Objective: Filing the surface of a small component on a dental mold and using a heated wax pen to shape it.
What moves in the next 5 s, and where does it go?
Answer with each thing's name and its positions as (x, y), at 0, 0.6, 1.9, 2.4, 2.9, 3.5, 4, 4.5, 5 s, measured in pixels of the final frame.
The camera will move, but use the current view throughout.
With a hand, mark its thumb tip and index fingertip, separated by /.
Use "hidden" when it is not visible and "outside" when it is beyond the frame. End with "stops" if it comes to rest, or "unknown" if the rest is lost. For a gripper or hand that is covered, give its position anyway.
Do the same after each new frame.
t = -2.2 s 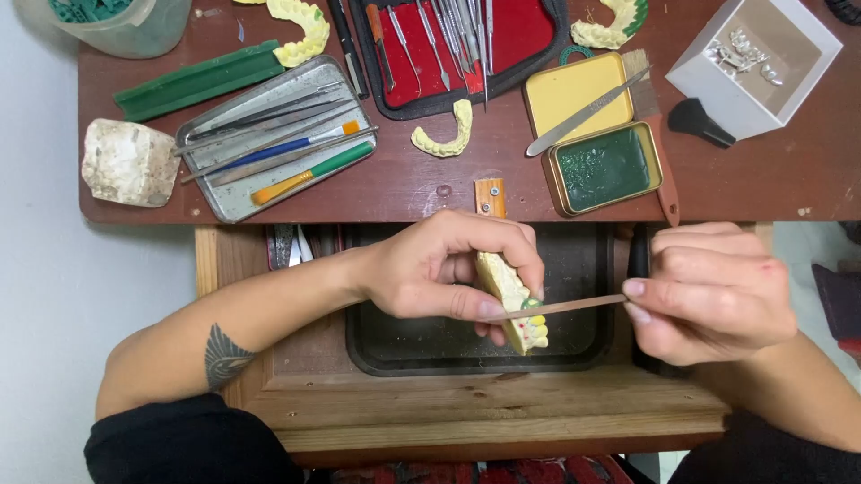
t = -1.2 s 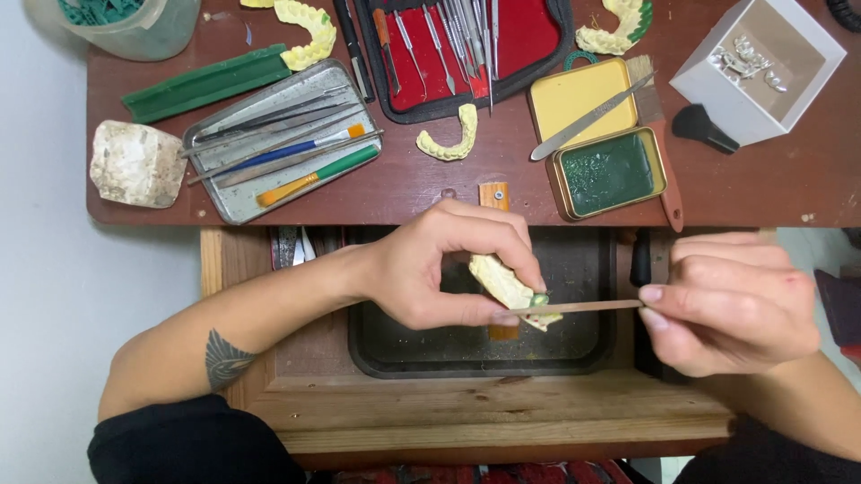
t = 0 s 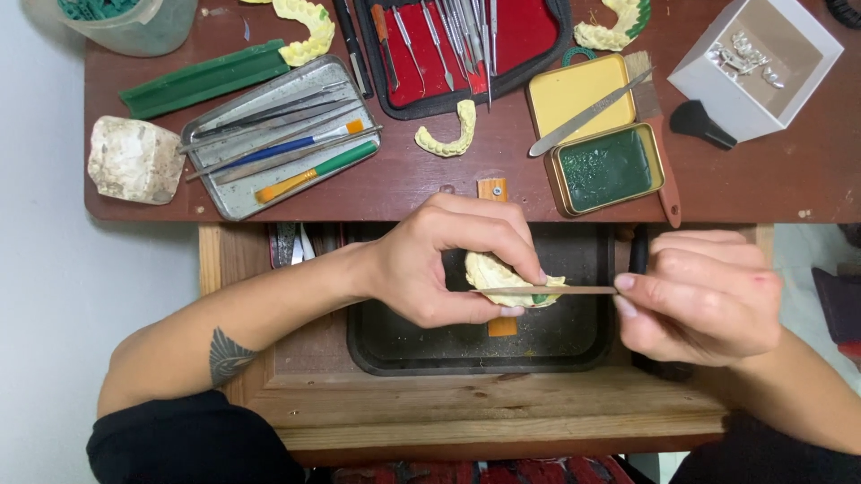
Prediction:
pale yellow plaster dental mold: (509, 282) (503, 266) (502, 267) (506, 267) (499, 253) (503, 251) (504, 251) (507, 252) (509, 261)
slim pointed metal file: (558, 290) (597, 266) (568, 278) (576, 266) (564, 261) (566, 259) (566, 262) (567, 264) (599, 258)
small green wax tooth crown: (540, 296) (530, 270) (534, 271) (536, 273) (530, 243) (531, 243) (531, 247) (534, 250) (537, 264)
left hand: (525, 313)/(540, 282) (516, 285)/(527, 254) (529, 294)/(533, 262) (532, 296)/(534, 263) (533, 270)/(518, 238) (537, 262)/(525, 235) (534, 266)/(527, 241) (534, 267)/(530, 246) (534, 281)/(535, 256)
right hand: (617, 293)/(627, 278) (660, 271)/(672, 261) (629, 289)/(641, 271) (640, 278)/(651, 262) (624, 281)/(636, 269) (625, 276)/(638, 261) (626, 273)/(639, 258) (627, 277)/(637, 261) (666, 264)/(680, 257)

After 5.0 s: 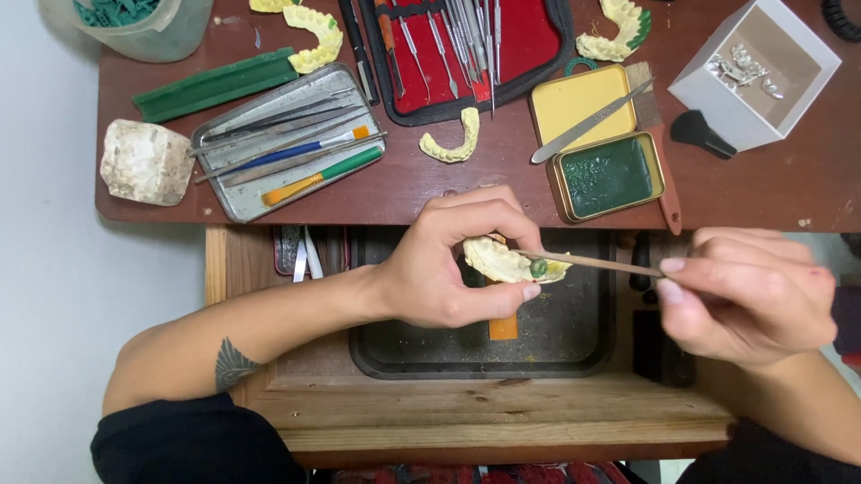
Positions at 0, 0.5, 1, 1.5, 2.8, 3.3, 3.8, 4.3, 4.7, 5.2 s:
pale yellow plaster dental mold: (511, 265) (511, 264) (513, 271) (519, 282) (517, 283) (515, 278) (520, 284) (516, 274) stops
slim pointed metal file: (600, 263) (575, 271) (573, 277) (588, 289) (604, 278) (593, 288) (588, 293) (584, 291) (571, 282) (592, 277)
small green wax tooth crown: (538, 268) (536, 273) (536, 283) (535, 297) (538, 293) (539, 291) (541, 292) (539, 281) stops
left hand: (536, 284)/(536, 260) (537, 284)/(540, 260) (537, 296)/(542, 272) (531, 314)/(545, 285) (538, 308)/(539, 282) (535, 305)/(543, 278) (534, 313)/(546, 283) (535, 300)/(540, 270) stops
right hand: (666, 269)/(680, 263) (637, 282)/(649, 269) (636, 283)/(647, 270) (652, 287)/(664, 274) (666, 279)/(679, 269) (657, 285)/(667, 275) (649, 291)/(659, 282) (644, 296)/(657, 280) (628, 290)/(646, 279) (654, 285)/(668, 272)

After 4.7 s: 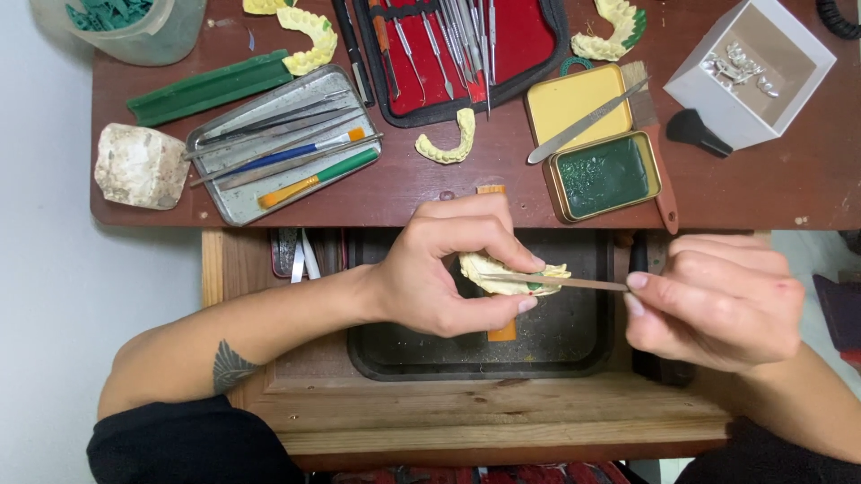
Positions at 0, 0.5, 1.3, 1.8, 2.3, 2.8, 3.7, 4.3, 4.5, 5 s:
pale yellow plaster dental mold: (510, 277) (509, 279) (531, 275) (533, 280) (548, 281) (543, 271) (478, 172) (505, 167) stops
slim pointed metal file: (568, 282) (589, 278) (763, 239) (779, 272) (777, 249) (779, 233) (604, 212) (638, 177) (648, 178) (594, 251)
small green wax tooth crown: (534, 284) (534, 283) (541, 275) (541, 282) (535, 344) (532, 362) (420, 127) (488, 231) (496, 243) (508, 249)
left hand: (534, 299)/(532, 269) (535, 297)/(534, 270) (549, 297)/(544, 268) (547, 295)/(548, 275) (548, 366)/(525, 340) (548, 389)/(517, 360) (440, 146)/(414, 117) (495, 253)/(472, 226) (486, 256)/(488, 236) (486, 258)/(507, 241)
right hand: (624, 291)/(642, 279) (650, 285)/(664, 272) (585, 294)/(666, 274) (582, 303)/(680, 282) (589, 296)/(687, 273) (590, 290)/(686, 266) (518, 198)/(605, 203) (547, 214)/(622, 217) (648, 219)/(662, 226) (659, 258)/(671, 242)

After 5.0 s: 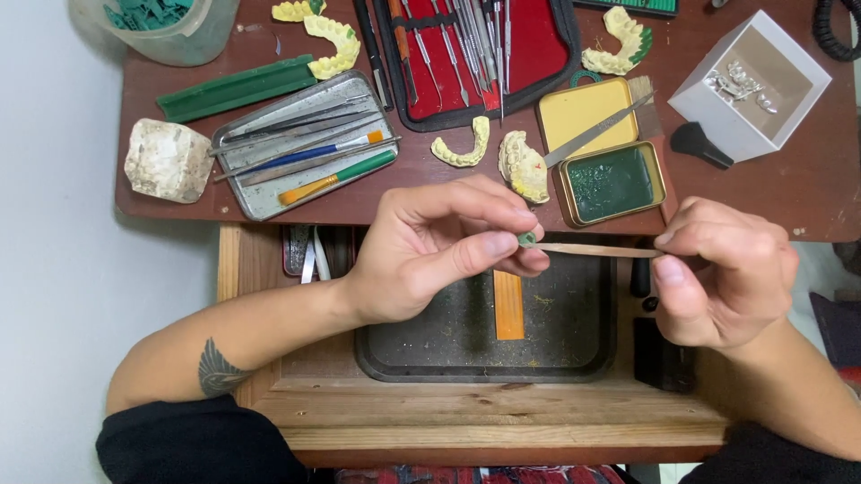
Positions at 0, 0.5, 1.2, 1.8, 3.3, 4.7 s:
slim pointed metal file: (603, 250) (620, 237) (609, 238) (593, 254) (566, 267) (588, 267)
small green wax tooth crown: (526, 239) (519, 242) (515, 238) (508, 239) (513, 257) (519, 253)
left hand: (505, 248)/(525, 232) (508, 258)/(518, 238) (516, 263)/(514, 228) (517, 265)/(497, 246) (520, 286)/(468, 242) (517, 278)/(490, 240)
right hand: (665, 256)/(677, 241) (684, 248)/(697, 231) (658, 255)/(679, 230) (644, 266)/(665, 247) (619, 269)/(632, 260) (642, 274)/(657, 261)

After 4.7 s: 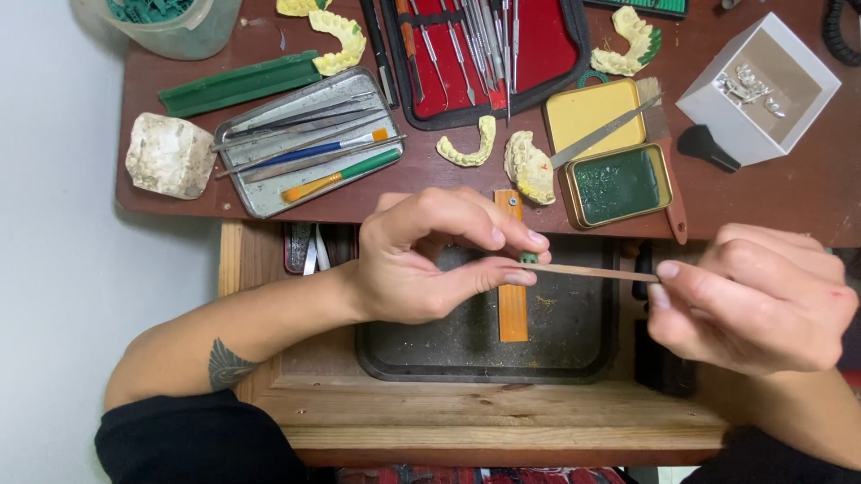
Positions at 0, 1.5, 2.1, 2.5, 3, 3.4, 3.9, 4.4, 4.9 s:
slim pointed metal file: (596, 272) (585, 268) (595, 273) (585, 266) (582, 263) (625, 266) (600, 286) (595, 285) (589, 287)
small green wax tooth crown: (529, 258) (535, 269) (535, 259) (534, 269) (538, 265) (533, 268) (530, 271) (528, 277) (529, 279)
left hand: (526, 283)/(501, 245) (534, 285)/(504, 253) (527, 273)/(498, 243) (533, 287)/(502, 247) (534, 285)/(505, 237) (529, 285)/(500, 233) (529, 294)/(501, 234) (534, 301)/(504, 248) (534, 300)/(508, 253)
right hand: (651, 279)/(666, 267) (644, 279)/(656, 266) (649, 281)/(665, 267) (641, 277)/(656, 267) (635, 278)/(656, 266) (686, 270)/(697, 258) (662, 291)/(672, 279) (656, 290)/(665, 277) (646, 287)/(658, 277)

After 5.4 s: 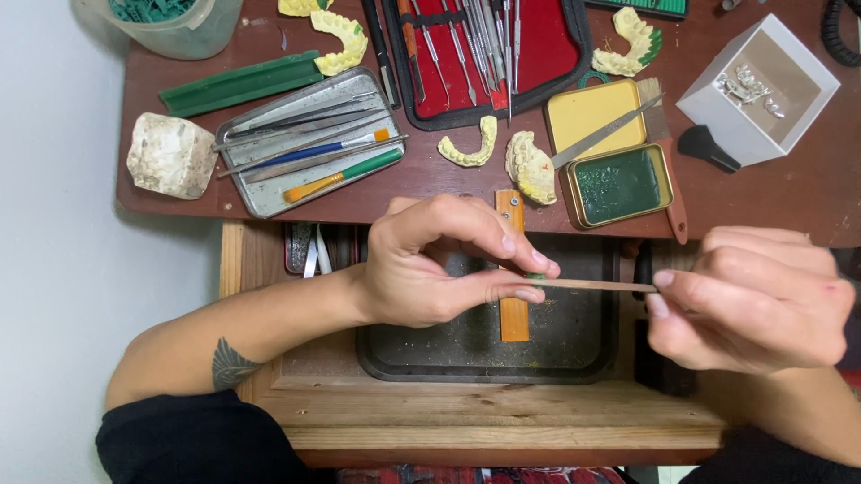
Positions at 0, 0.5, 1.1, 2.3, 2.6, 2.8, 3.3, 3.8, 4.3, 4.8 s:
slim pointed metal file: (593, 285) (596, 285) (642, 271) (596, 284) (622, 274) (621, 274) (637, 248) (650, 232) stops
small green wax tooth crown: (534, 278) (537, 276) (537, 284) (537, 289) (535, 291) (534, 291) (532, 280) (528, 280) (525, 291) (531, 296)
left hand: (537, 301)/(511, 255) (538, 300)/(516, 249) (539, 302)/(514, 246) (537, 318)/(514, 234) (535, 325)/(511, 236) (538, 325)/(509, 235) (538, 306)/(523, 279) (537, 314)/(521, 215) (543, 317)/(508, 276) (545, 319)/(524, 291)
right hand: (647, 289)/(662, 276) (648, 287)/(665, 277) (704, 280)/(713, 265) (657, 282)/(670, 272) (684, 275)/(697, 262) (685, 273)/(698, 261) (701, 249)/(712, 240) (712, 241)/(720, 230) (709, 244)/(717, 231) (709, 240)/(714, 227)

